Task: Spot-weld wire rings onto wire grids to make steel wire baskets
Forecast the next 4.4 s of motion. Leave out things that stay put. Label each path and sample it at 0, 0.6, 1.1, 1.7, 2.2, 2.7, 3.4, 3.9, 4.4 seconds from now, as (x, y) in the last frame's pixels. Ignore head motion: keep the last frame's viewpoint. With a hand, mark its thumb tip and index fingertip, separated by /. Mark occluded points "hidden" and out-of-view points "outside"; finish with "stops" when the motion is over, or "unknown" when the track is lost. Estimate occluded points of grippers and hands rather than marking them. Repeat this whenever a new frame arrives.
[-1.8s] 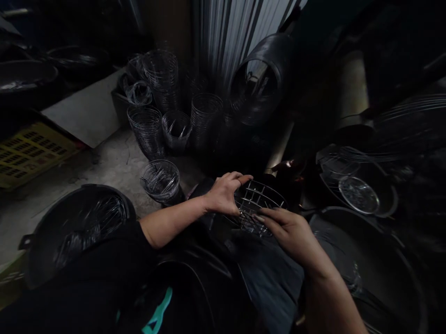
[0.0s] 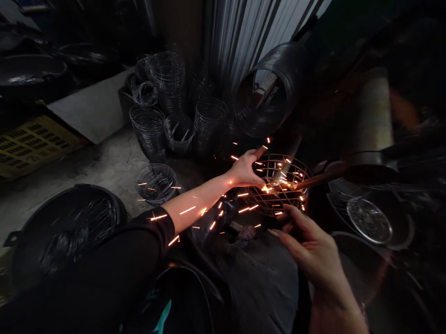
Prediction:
round steel wire basket: (280, 185) (274, 188) (277, 187) (258, 224) (273, 214) (283, 202) (284, 195) (277, 188) (257, 224)
left hand: (263, 189)/(264, 150) (257, 194)/(250, 169) (260, 197)/(253, 171) (245, 242)/(254, 190) (262, 233)/(270, 184) (274, 212)/(280, 170) (280, 197)/(283, 161) (259, 199)/(253, 162) (244, 235)/(257, 190)
right hand: (274, 227)/(281, 206) (272, 251)/(268, 235) (253, 259)/(251, 240) (255, 239)/(247, 235) (273, 232)/(264, 223) (284, 212)/(279, 205) (305, 208)/(308, 196) (269, 249)/(271, 230) (253, 231)/(246, 228)

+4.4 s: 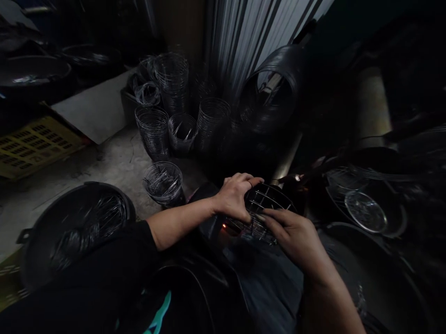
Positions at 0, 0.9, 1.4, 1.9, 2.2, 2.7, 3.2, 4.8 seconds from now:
round steel wire basket: (267, 211) (289, 193) (290, 185) (283, 179) (273, 201) (282, 205) (289, 192) (294, 178)
left hand: (254, 222)/(265, 181) (277, 198)/(281, 163) (282, 187)/(283, 156) (266, 188)/(261, 160) (255, 210)/(262, 170) (269, 216)/(276, 174) (277, 198)/(283, 161) (281, 150)/(287, 148)
right hand: (264, 216)/(257, 215) (291, 198)/(285, 193) (302, 187)/(301, 178) (278, 222)/(279, 208) (269, 219)/(260, 213) (283, 218)/(274, 208) (291, 200)/(284, 194) (312, 169)/(315, 171)

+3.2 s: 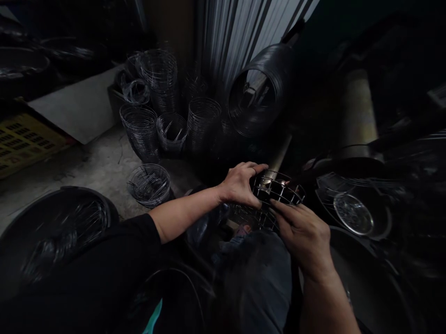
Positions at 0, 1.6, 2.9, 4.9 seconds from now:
round steel wire basket: (275, 199) (282, 183) hidden (229, 261)
left hand: (262, 207)/(269, 167) (268, 154)/(274, 153) (144, 204)/(144, 204) unknown
right hand: (276, 209)/(269, 202) (300, 174)/(302, 176) unknown

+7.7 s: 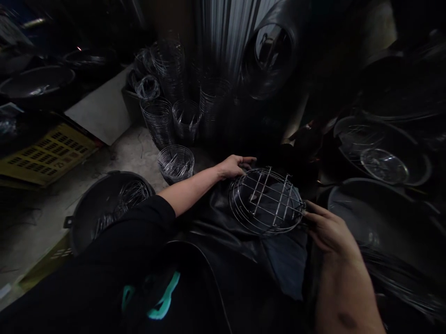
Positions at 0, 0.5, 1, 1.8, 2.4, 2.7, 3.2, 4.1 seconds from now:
wire ring with crossbar: hidden hidden hidden hidden hidden hidden (242, 154) (277, 201)
left hand: (246, 177)/(255, 160) (239, 182)/(255, 165) (230, 201)/(252, 166) (250, 176)/(265, 157) (237, 187)/(265, 164) (237, 192)/(259, 157) (206, 110)/(215, 92) (257, 185)/(254, 138)
right hand: (299, 211)/(299, 202) (296, 222)/(293, 214) (284, 228)/(290, 210) (297, 223)/(303, 205) (287, 226)/(297, 205) (288, 226)/(299, 208) (295, 207)/(291, 189) (310, 221)/(306, 205)

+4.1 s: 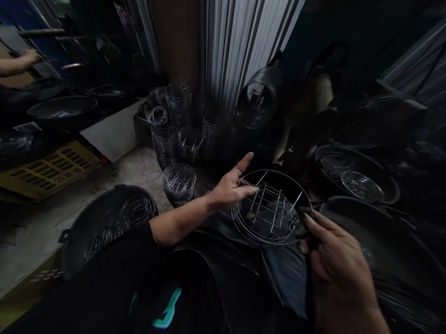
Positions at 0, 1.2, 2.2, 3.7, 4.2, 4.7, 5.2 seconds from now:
round steel wire basket: (268, 212) (266, 215) (257, 212) (271, 217) (267, 216) (261, 216) (259, 215)
wire ring with crossbar: (272, 204) (269, 211) (259, 210) hidden hidden hidden hidden
left hand: (256, 190)/(251, 156) (255, 188)/(257, 170) (266, 196)/(262, 183) (270, 210)/(267, 188) (265, 210)/(262, 189) (253, 210)/(254, 189) (250, 210)/(251, 190)
right hand: (298, 217)/(296, 209) (296, 213)/(296, 208) (283, 226)/(288, 217) outside outside outside outside

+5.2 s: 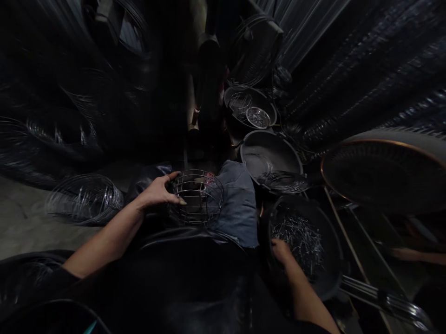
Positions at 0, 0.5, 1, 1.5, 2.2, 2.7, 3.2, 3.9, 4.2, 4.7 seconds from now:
round steel wire basket: (196, 197) (183, 166) (192, 164) (194, 166) (194, 136) (193, 131) (192, 125) (194, 128) (183, 150) (194, 144)
bunch of short wire pieces: (275, 243) (226, 188) (235, 183) (195, 175) hidden hidden hidden hidden hidden hidden
left hand: (185, 201)/(180, 173) (171, 178)/(156, 144) (186, 178)/(171, 143) (193, 181)/(184, 145) (192, 152)/(178, 117) (191, 144)/(179, 112) (189, 134)/(178, 104) (181, 147)/(166, 129) (180, 169)/(165, 135) (189, 161)/(175, 128)
right hand: (269, 232)/(270, 233) (219, 199)/(216, 197) (238, 183)/(235, 176) (197, 176)/(193, 179) (201, 146)/(195, 145) (197, 135)/(193, 136) (200, 122)/(196, 117) (199, 168)/(196, 163) (189, 163)/(185, 166) (201, 153)/(195, 153)

